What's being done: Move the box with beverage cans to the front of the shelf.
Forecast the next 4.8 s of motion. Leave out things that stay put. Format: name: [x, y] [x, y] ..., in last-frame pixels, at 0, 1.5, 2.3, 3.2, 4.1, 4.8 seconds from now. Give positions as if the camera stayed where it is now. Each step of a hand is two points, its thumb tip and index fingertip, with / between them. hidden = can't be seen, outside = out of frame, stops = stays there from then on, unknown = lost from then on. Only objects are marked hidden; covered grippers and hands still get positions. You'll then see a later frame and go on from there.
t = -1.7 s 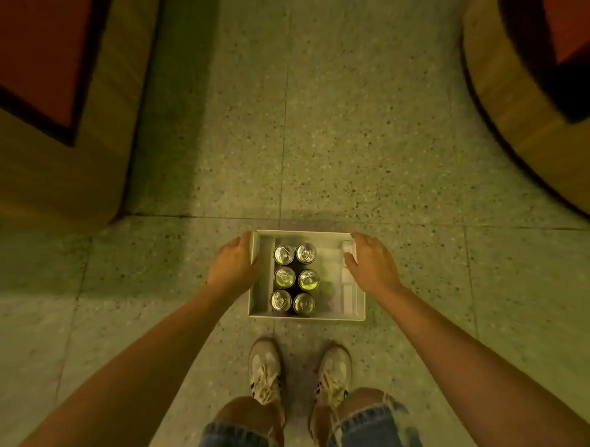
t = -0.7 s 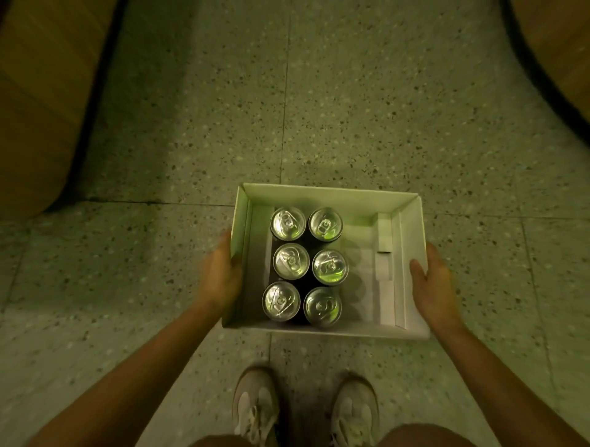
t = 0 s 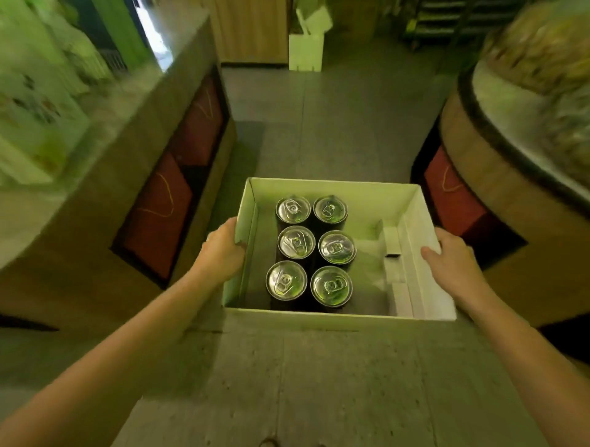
white cardboard box: [337, 251] outside outside outside outside outside
black Pepsi can: [293, 213] outside outside outside outside outside
black Pepsi can: [329, 213] outside outside outside outside outside
black Pepsi can: [296, 245] outside outside outside outside outside
black Pepsi can: [336, 250] outside outside outside outside outside
black Pepsi can: [287, 283] outside outside outside outside outside
black Pepsi can: [331, 288] outside outside outside outside outside
left hand: [243, 236]/[245, 214] outside outside outside outside outside
right hand: [428, 240]/[418, 225] outside outside outside outside outside

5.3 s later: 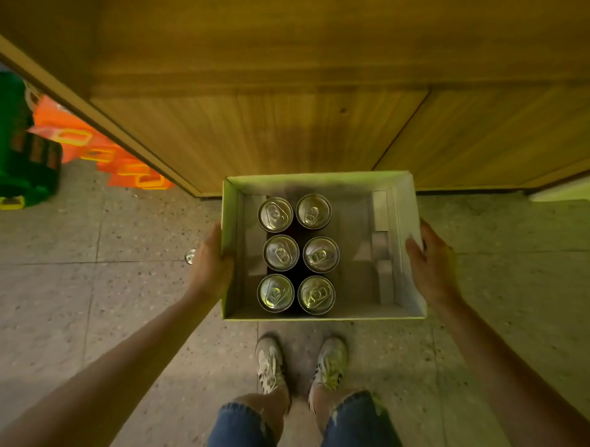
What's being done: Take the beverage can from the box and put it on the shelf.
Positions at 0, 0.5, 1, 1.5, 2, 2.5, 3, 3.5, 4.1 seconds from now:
black Pepsi can: [277, 216] [289, 232] [290, 230] [291, 231] [291, 223] [286, 163] hidden hidden hidden
black Pepsi can: [313, 213] [310, 229] [308, 227] [309, 229] [312, 224] [354, 165] hidden hidden hidden
black Pepsi can: [276, 293] [289, 273] [290, 268] [290, 268] [290, 268] [290, 268] hidden hidden hidden
black Pepsi can: [316, 295] [309, 275] [309, 270] [309, 269] [309, 269] [309, 269] hidden hidden hidden
left hand: [227, 252]/[231, 223] [262, 251]/[265, 239] [264, 248]/[266, 235] [302, 239]/[290, 216] [301, 231]/[294, 214] [317, 173]/[301, 122] unknown
right hand: [410, 236]/[412, 214] [361, 245]/[363, 234] [355, 243]/[356, 235] [305, 237]/[309, 215] [303, 233]/[305, 216] [337, 175]/[342, 119] unknown

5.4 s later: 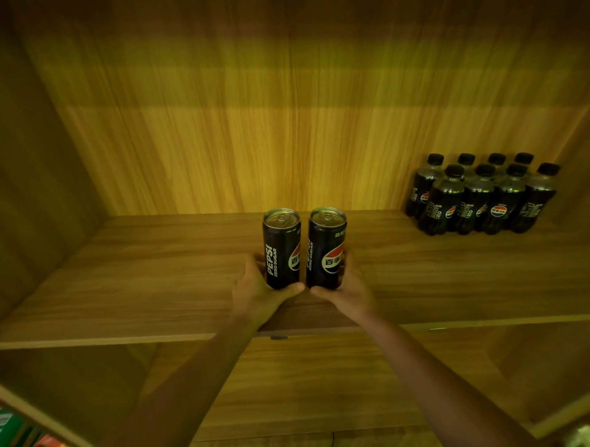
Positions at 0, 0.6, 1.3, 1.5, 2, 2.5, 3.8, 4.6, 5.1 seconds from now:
black Pepsi can: [282, 249] [282, 249] [282, 238] [280, 225] [280, 214] [281, 200] stops
black Pepsi can: [326, 249] [320, 250] [317, 237] [313, 224] [311, 212] [311, 197] stops
left hand: [303, 287]/[267, 255] [275, 276]/[271, 249] [286, 267]/[268, 245] [285, 253]/[264, 231] [286, 243]/[262, 221] [278, 253]/[254, 220] outside outside outside
right hand: [308, 290]/[332, 248] [301, 294]/[319, 258] [300, 272]/[314, 247] [299, 255]/[317, 227] [298, 242]/[320, 216] [312, 244]/[326, 217] outside/[221, 433] outside outside

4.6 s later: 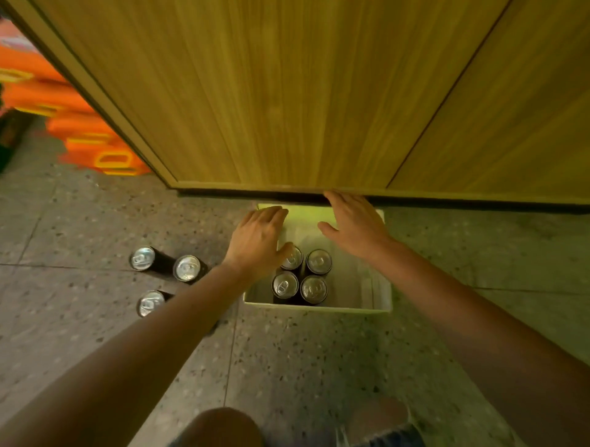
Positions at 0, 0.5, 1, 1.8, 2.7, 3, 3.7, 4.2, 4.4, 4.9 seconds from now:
black Pepsi can: [291, 259] [293, 256] [291, 223] hidden hidden hidden hidden hidden hidden hidden
black Pepsi can: [318, 263] [314, 260] [340, 222] hidden hidden hidden hidden hidden hidden hidden
left hand: [292, 239]/[286, 202] [302, 267]/[296, 228] [304, 241]/[290, 198] unknown
right hand: [316, 220]/[325, 188] [300, 269]/[313, 241] [322, 240]/[345, 201] unknown

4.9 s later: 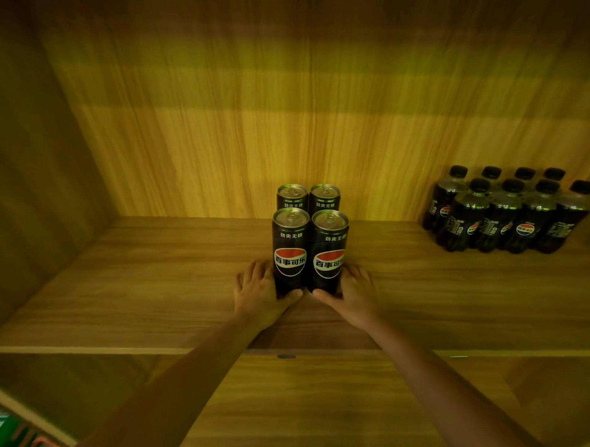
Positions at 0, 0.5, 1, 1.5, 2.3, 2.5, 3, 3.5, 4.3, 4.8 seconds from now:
black Pepsi can: [290, 251] [291, 241] [291, 241] [295, 220] stops
black Pepsi can: [328, 253] [326, 242] [326, 241] [329, 220] stops
left hand: [301, 286]/[273, 254] [301, 274]/[274, 246] [301, 275]/[273, 245] [278, 283]/[242, 241] outside/[90, 341] outside/[46, 402] outside outside outside outside
right hand: [309, 287]/[330, 261] [310, 273]/[332, 256] [309, 274]/[333, 256] [333, 266]/[356, 228] [177, 437]/[215, 352] outside/[191, 414] outside outside outside outside

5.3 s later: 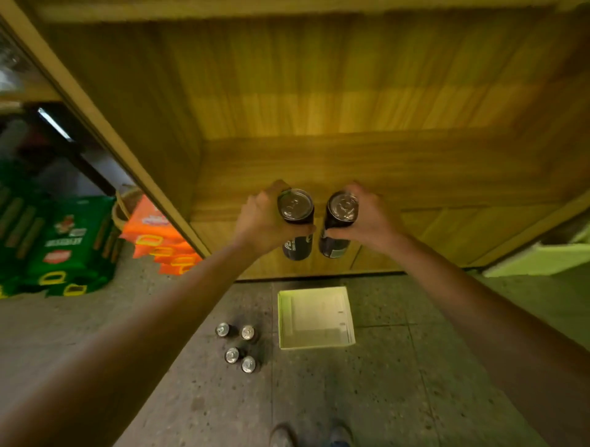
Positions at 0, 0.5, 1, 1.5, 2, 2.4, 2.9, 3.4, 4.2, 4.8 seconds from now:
black Pepsi can: [296, 225] hidden outside outside outside outside outside outside outside outside
black Pepsi can: [338, 224] hidden outside outside outside outside outside outside outside outside
left hand: [315, 229]/[295, 195] outside outside outside outside outside outside outside outside outside
right hand: [322, 236]/[338, 194] outside outside outside outside outside outside outside outside outside

